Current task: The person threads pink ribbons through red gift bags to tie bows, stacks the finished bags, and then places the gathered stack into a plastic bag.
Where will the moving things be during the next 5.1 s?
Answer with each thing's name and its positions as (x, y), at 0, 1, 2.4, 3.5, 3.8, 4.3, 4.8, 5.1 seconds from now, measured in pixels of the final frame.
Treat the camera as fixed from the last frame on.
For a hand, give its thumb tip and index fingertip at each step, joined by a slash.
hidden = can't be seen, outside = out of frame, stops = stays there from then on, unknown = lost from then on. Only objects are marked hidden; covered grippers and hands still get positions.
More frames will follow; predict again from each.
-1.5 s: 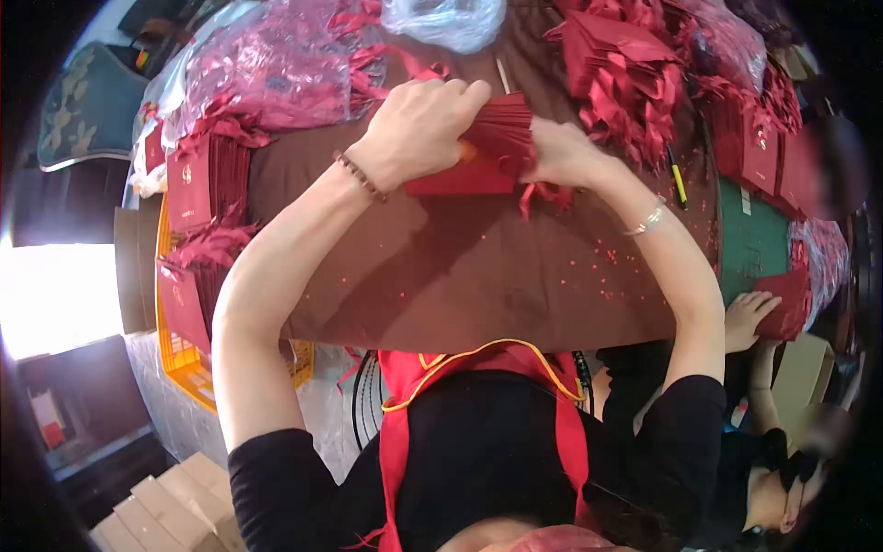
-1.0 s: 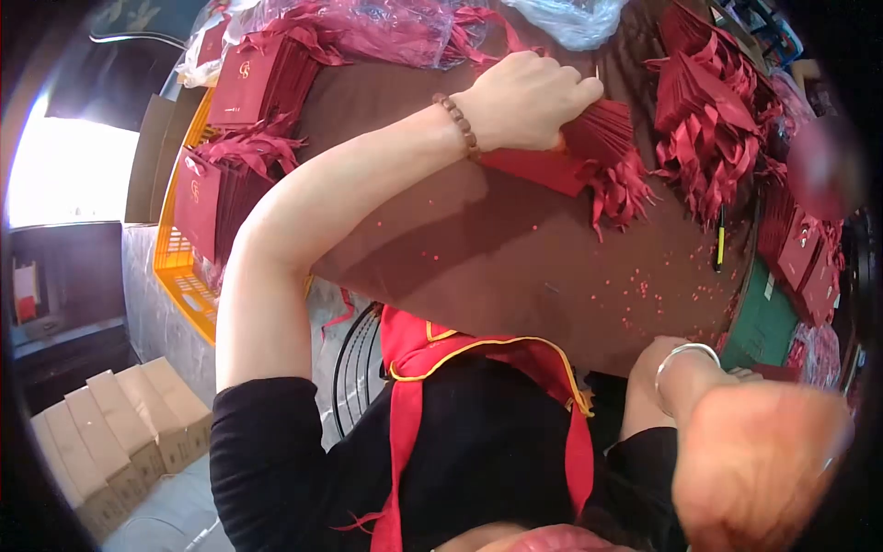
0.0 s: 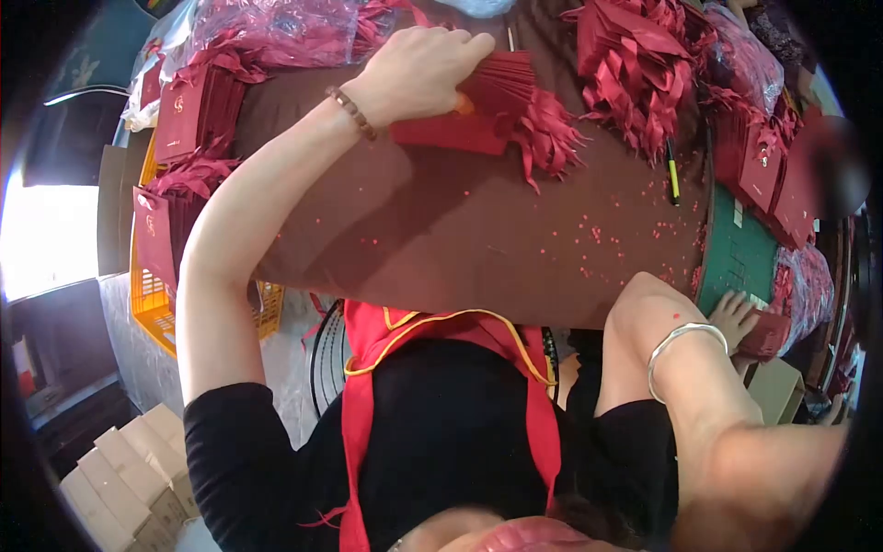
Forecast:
stack of red gift bags with ribbons: (483, 110) (492, 170) (488, 176) (477, 158) (463, 163) (447, 160) stops
red gift bag with gold logo: hidden hidden hidden (377, 54) (377, 54) (410, 57) outside (449, 78)
left hand: (466, 103)/(464, 55) (463, 173)/(478, 142) (457, 174)/(471, 138) (459, 160)/(475, 120) (442, 151)/(468, 55) (369, 78)/(350, 92) outside (463, 53)/(476, 30)

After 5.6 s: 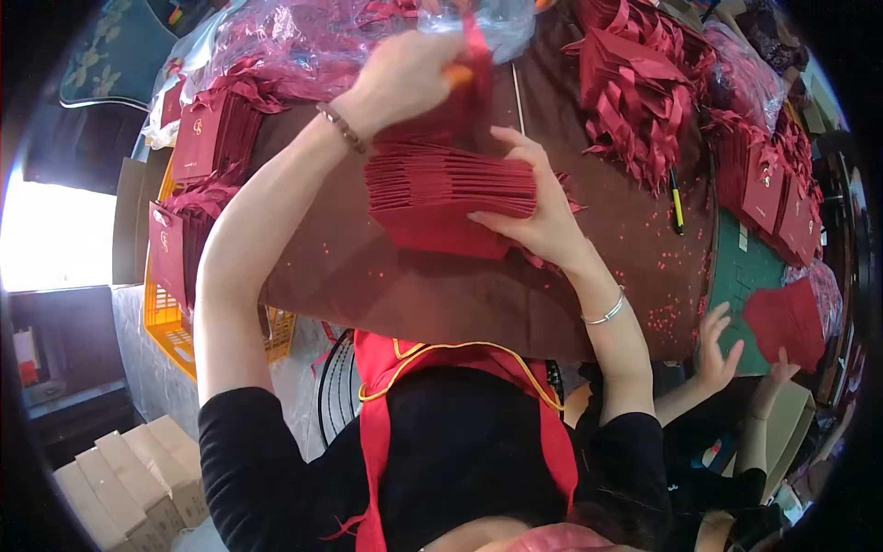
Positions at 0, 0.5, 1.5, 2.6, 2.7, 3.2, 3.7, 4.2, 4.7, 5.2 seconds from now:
stack of red gift bags with ribbons: (450, 197) (451, 191) (452, 188) (449, 155) (465, 156) (467, 164) (460, 164) (461, 166) (496, 138) (452, 145)
red gift bag with gold logo: (444, 110) (448, 139) hidden hidden hidden hidden hidden hidden hidden hidden
left hand: (465, 71)/(465, 61) (483, 129)/(500, 120) (439, 230)/(379, 138) (411, 181)/(389, 55) (436, 178)/(448, 55) (440, 165)/(444, 116) (441, 164)/(442, 117) (449, 167)/(446, 119) (453, 181)/(420, 115) (426, 183)/(402, 138)
right hand: (477, 218)/(503, 158) (475, 210)/(511, 123) (472, 210)/(499, 138) (467, 169)/(491, 118) (466, 171)/(490, 119) (463, 88)/(472, 52) (480, 170)/(482, 113) (480, 150)/(493, 100) (515, 190)/(517, 145) (484, 178)/(489, 121)

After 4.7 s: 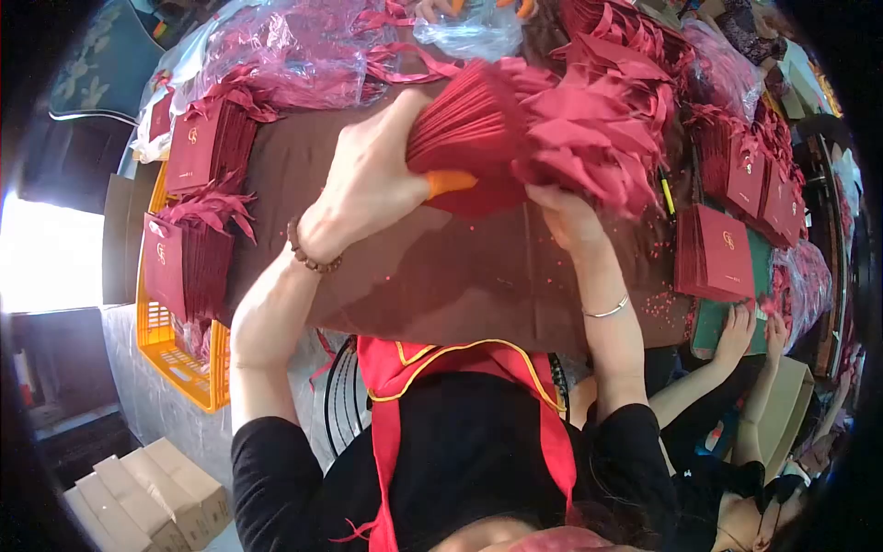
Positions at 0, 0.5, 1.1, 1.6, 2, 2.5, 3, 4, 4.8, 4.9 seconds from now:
stack of red gift bags with ribbons: (504, 138) (457, 148) (449, 150) (452, 150) (456, 157) (454, 152) (453, 147) (382, 124) outside outside
left hand: (468, 178)/(435, 116) (434, 184)/(408, 142) (418, 197)/(397, 139) (411, 171)/(380, 125) (421, 181)/(404, 141) (414, 174)/(399, 138) (412, 156)/(392, 126) (312, 112)/(325, 104) outside outside
right hand: (520, 187)/(519, 145) (488, 178)/(489, 124) (472, 177)/(468, 128) (469, 183)/(462, 139) (475, 184)/(467, 142) (480, 182)/(471, 145) (471, 166)/(463, 129) (436, 92)/(410, 61) (457, 77)/(460, 53) (458, 82)/(460, 55)

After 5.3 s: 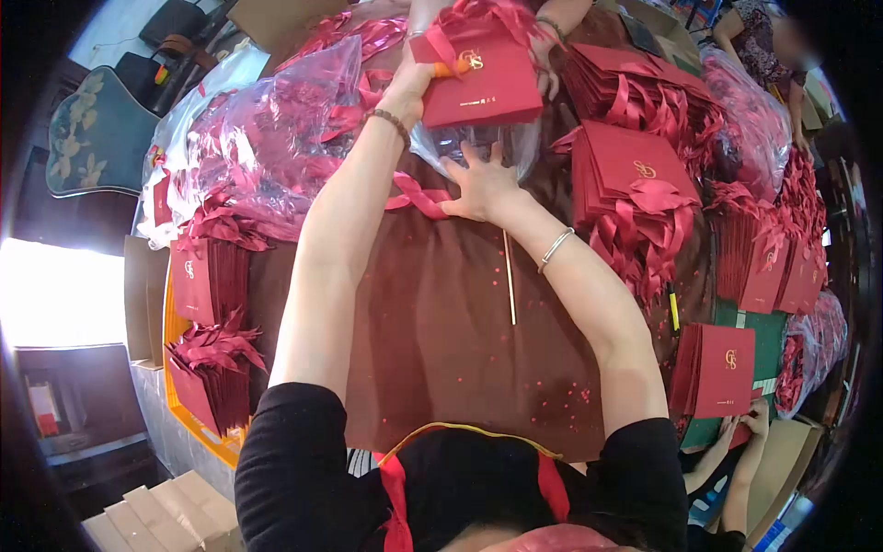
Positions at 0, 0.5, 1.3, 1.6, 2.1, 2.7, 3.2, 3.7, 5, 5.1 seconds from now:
stack of red gift bags with ribbons: (476, 76) (474, 96) (478, 107) (470, 101) (471, 103) (465, 99) (477, 102) (471, 77) (471, 106) (471, 106)
stack of red gift bags with ribbons: (633, 190) (633, 190) (633, 190) (633, 190) (633, 190) (633, 190) (633, 190) (633, 190) (625, 195) (614, 190)
left hand: (449, 61)/(456, 57) (460, 90)/(461, 87) (458, 92)/(441, 88) (458, 92)/(439, 88) (456, 90)/(447, 92) (445, 121)/(438, 119) (476, 100)/(485, 74) (490, 101)/(493, 78) (597, 131)/(600, 145) (618, 147)/(619, 159)
right hand: (443, 210)/(445, 160) (442, 214)/(448, 161) (458, 188)/(462, 178) (465, 117)/(473, 103) (469, 123)/(474, 116) (476, 125)/(466, 112) (473, 131)/(481, 130) (467, 128)/(477, 111) (665, 160)/(679, 159) (647, 183)/(651, 174)

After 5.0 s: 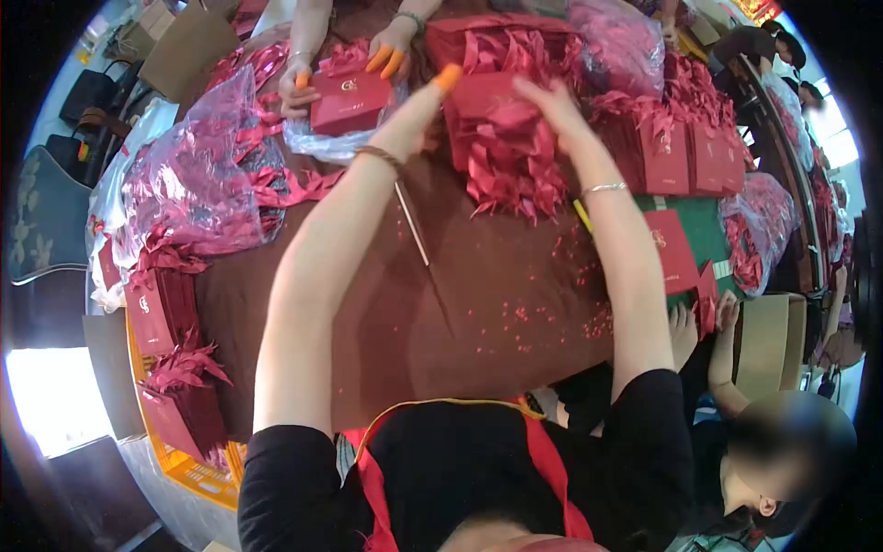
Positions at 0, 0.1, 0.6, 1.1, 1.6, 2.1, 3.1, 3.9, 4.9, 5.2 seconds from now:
stack of red gift bags with ribbons: (502, 131) (494, 131) (494, 150) (431, 182) (331, 259) (349, 253) (339, 247) (345, 250) (356, 247) (355, 247)
left hand: (446, 78)/(459, 92) (473, 87)/(482, 99) (474, 133)/(474, 131) (343, 268)/(354, 167) (313, 297)/(264, 256) (336, 303)/(275, 245) (332, 302)/(261, 257) (334, 302)/(282, 267) stops
right hand: (516, 83)/(541, 84) (510, 109)/(520, 105) (509, 142)/(502, 135) (464, 208)/(472, 112) (291, 289)/(260, 211) (348, 187)/(336, 167) (368, 279)/(355, 264) (377, 252)/(355, 245) (420, 220)/(442, 243) (433, 206)/(429, 197)

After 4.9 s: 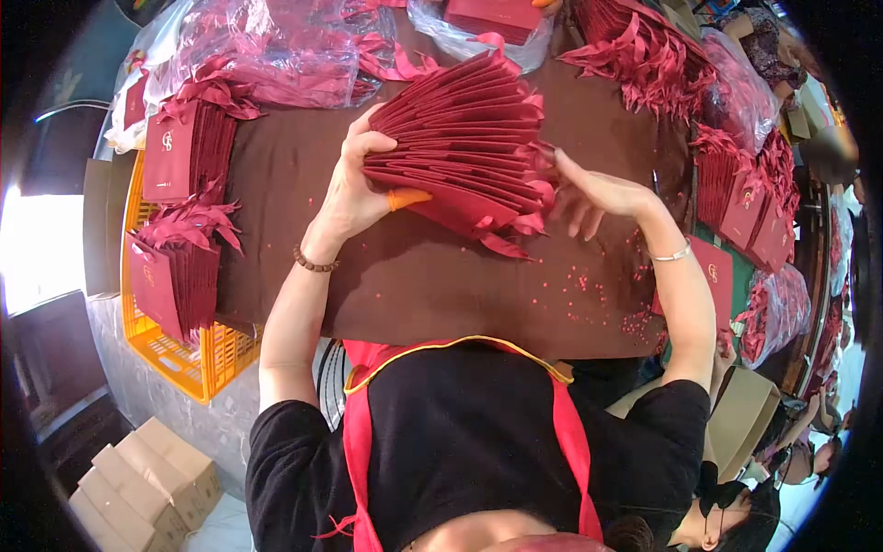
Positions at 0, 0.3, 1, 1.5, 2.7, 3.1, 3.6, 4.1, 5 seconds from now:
stack of red gift bags with ribbons: (462, 149) (462, 149) (449, 162) (451, 178) (448, 180) (451, 179) (452, 187) (443, 178) (443, 185)
left hand: (425, 196)/(392, 140) (428, 197)/(390, 139) (427, 179)/(347, 107) (420, 215)/(379, 107) (412, 206)/(383, 187) (419, 217)/(397, 193) (427, 218)/(417, 185) (398, 196)/(359, 156) (411, 236)/(377, 204)
right hand: (556, 153)/(543, 184) (577, 146)/(568, 136) (529, 130)/(485, 101) (491, 238)/(504, 109) (480, 186)/(511, 101) (494, 166)/(498, 107) (487, 192)/(493, 106) (490, 177)/(496, 109) (494, 156)/(500, 112)

